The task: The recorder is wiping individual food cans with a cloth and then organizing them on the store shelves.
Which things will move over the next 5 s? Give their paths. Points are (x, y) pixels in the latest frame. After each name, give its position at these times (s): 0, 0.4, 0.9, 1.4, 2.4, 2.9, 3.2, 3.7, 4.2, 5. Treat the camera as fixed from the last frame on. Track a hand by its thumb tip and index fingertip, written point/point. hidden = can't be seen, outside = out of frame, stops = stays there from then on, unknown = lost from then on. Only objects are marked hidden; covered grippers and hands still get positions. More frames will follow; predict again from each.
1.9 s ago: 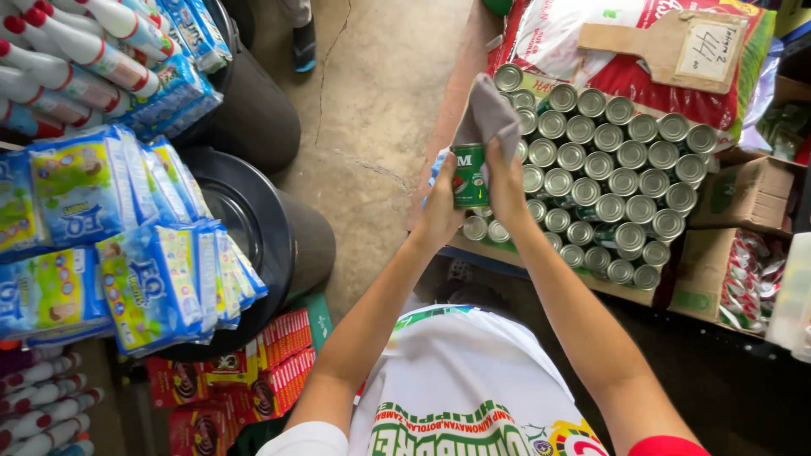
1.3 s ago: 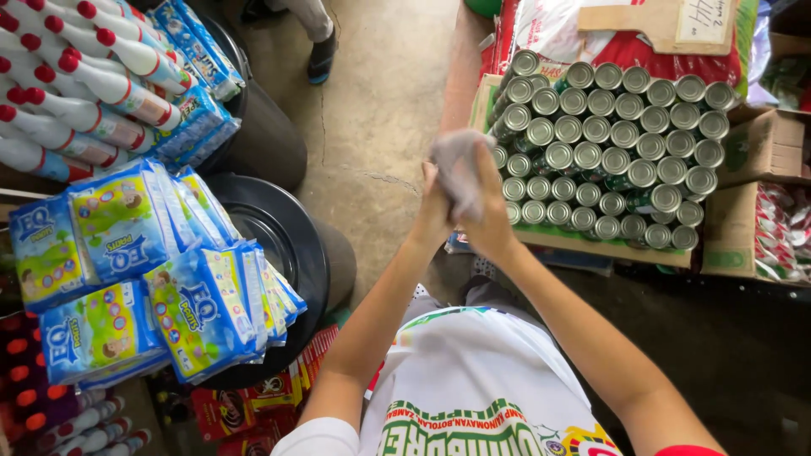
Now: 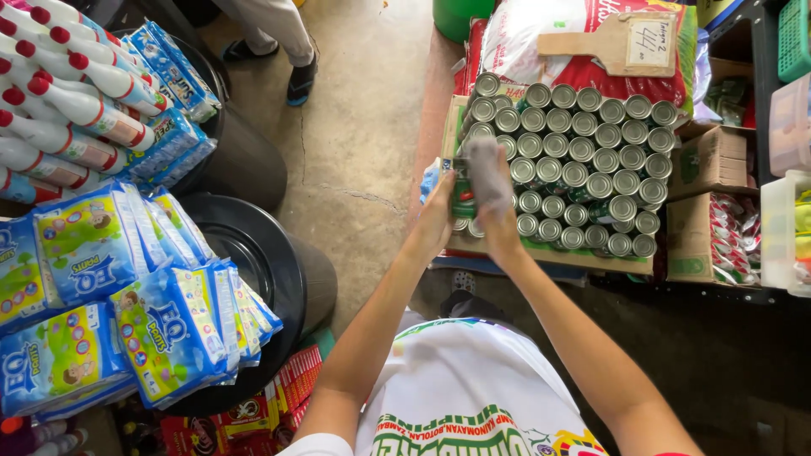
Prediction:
gray cloth: (488, 175) (470, 189) (480, 170) (484, 170) (487, 185) (497, 191) (512, 213) (516, 165) (516, 167) (500, 201)
green KIM can: (463, 190) (448, 183) (471, 217) (471, 219) (451, 178) (459, 179) (463, 175) (487, 200) (485, 215) (482, 224)
left hand: (446, 170)/(465, 164) (442, 166)/(446, 164) (477, 201)/(480, 180) (479, 211)/(480, 188) (436, 170)/(478, 168) (439, 169)/(481, 164) (441, 163)/(471, 152) (468, 176)/(494, 170) (466, 187)/(488, 183) (472, 202)/(473, 192)
right hand: (475, 210)/(484, 163) (476, 214)/(470, 175) (473, 184)/(476, 167) (507, 171)/(493, 174) (481, 221)/(480, 192) (484, 210)/(485, 190) (561, 194)/(523, 184) (533, 188)/(510, 166) (523, 200)/(515, 176) (515, 216)/(485, 210)

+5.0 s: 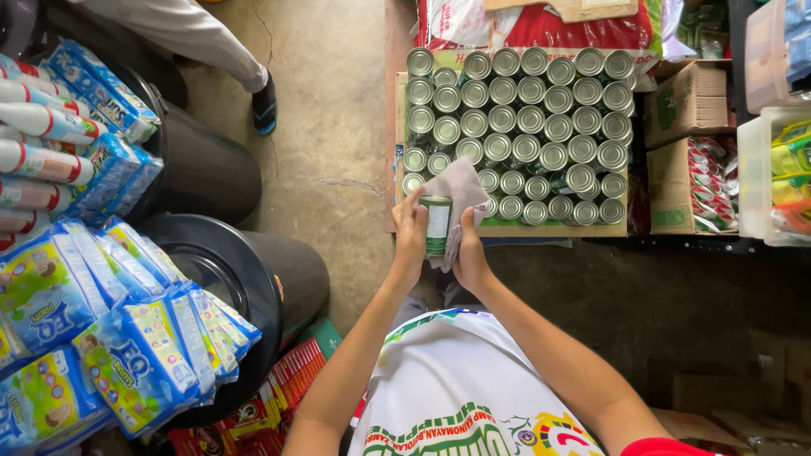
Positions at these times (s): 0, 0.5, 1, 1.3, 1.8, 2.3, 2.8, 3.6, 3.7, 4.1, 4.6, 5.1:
gray cloth: (459, 193) (461, 166) (498, 142) (524, 106) (542, 98) (542, 98) (542, 98) (542, 98) hidden hidden hidden hidden
green KIM can: (436, 225) (458, 217) (442, 215) (443, 209) (431, 212) (375, 264) (280, 370) outside outside outside outside outside
left hand: (420, 205)/(423, 192) (447, 200)/(447, 205) (415, 193)/(453, 199) (407, 190)/(454, 194) (396, 201)/(435, 190) (341, 260)/(369, 236) (257, 367)/(272, 338) outside outside outside outside outside
right hand: (471, 211)/(442, 206) (487, 175)/(453, 183) (504, 153)/(504, 160) (496, 138)/(509, 95) (432, 203)/(418, 178) (371, 242)/(355, 231) (277, 364)/(273, 369) outside outside outside outside outside

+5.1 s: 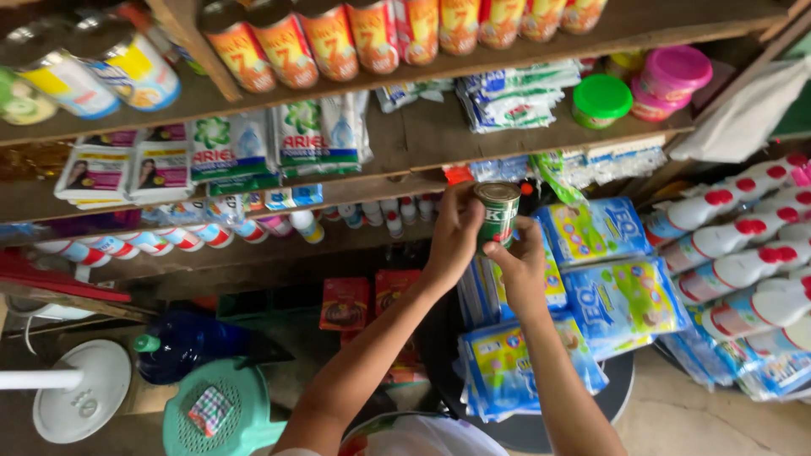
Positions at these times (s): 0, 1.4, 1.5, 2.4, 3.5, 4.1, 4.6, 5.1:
green KIM can: (494, 215) outside outside outside outside outside outside outside
left hand: (478, 203)/(483, 185) outside outside outside outside outside outside outside
right hand: (486, 246)/(499, 224) (343, 43)/outside (319, 5)/outside outside outside outside outside outside

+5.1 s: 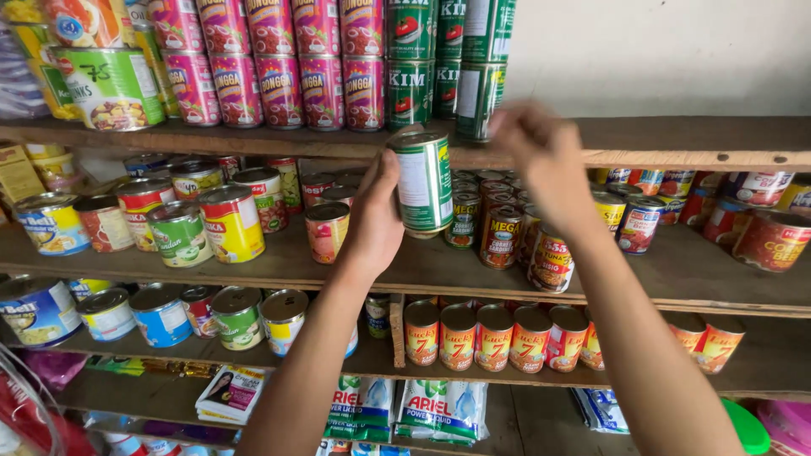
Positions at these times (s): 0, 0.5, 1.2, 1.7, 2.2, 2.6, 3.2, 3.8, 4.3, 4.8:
green KIM can: (423, 184) outside outside outside outside outside outside hidden hidden hidden
left hand: (388, 152)/(418, 134) (440, 62)/(439, 40) (504, 73)/(470, 34) (502, 71)/(470, 33) (501, 71)/(471, 36) (501, 73)/(471, 37) (503, 70)/(474, 36) (457, 110)/(446, 75) (423, 163)/(396, 139) (426, 164)/(397, 138)
right hand: (489, 135)/(497, 115) (544, 11)/outside outside outside outside outside outside (471, 92)/(517, 94) (490, 85)/(487, 89) (479, 96)/(504, 85)

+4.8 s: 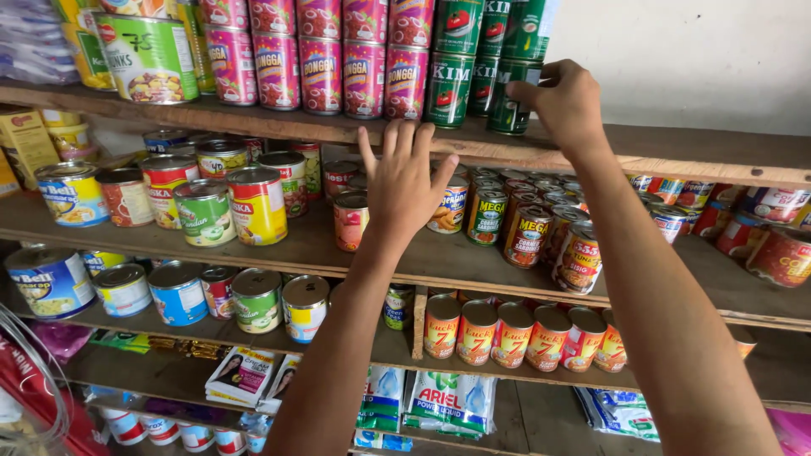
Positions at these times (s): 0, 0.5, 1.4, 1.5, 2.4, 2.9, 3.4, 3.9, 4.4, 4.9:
green KIM can: (513, 98) (512, 97) (497, 92) (497, 93) (506, 139) hidden hidden hidden hidden hidden
green KIM can: (528, 28) (526, 27) (510, 24) (509, 26) hidden hidden hidden hidden hidden hidden
left hand: (454, 156)/(426, 127) (455, 160)/(426, 127) (452, 168)/(430, 128) (450, 169)/(430, 130) (462, 204)/(441, 147) (494, 414)/(488, 408) outside outside outside outside
right hand: (511, 88)/(536, 79) (499, 105)/(533, 105) (494, 98)/(510, 104) (493, 98)/(507, 105) (545, 140)/(575, 122) outside outside outside outside unknown

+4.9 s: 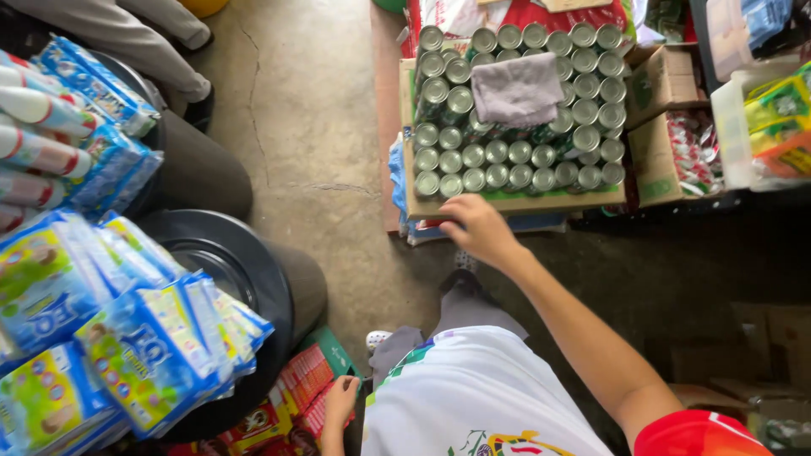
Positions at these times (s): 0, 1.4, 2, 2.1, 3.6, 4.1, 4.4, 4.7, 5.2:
gray cloth: (516, 90) (742, 145) (623, 124) (603, 119) (373, 218) (366, 248) (381, 195) (364, 231) (364, 275)
green KIM can: (584, 139) (584, 139) (588, 141) (576, 144) hidden (361, 211) (372, 227) (369, 228) (363, 231)
left hand: (358, 376)/(355, 376) (591, 155)/(578, 127) (601, 132)/(580, 116) (587, 125)/(567, 115) (363, 195)/(382, 181) (353, 210)/(379, 197) (343, 216)/(376, 200) (346, 222)/(371, 205) (349, 247)/(373, 225)
right hand: (444, 231)/(444, 214) (808, 156)/(755, 139) (628, 147)/(609, 129) (595, 144)/(582, 125) (391, 247)/(369, 217) (384, 276)/(359, 254) (393, 220)/(387, 202) (381, 263)/(359, 239) (396, 303)/(360, 280)

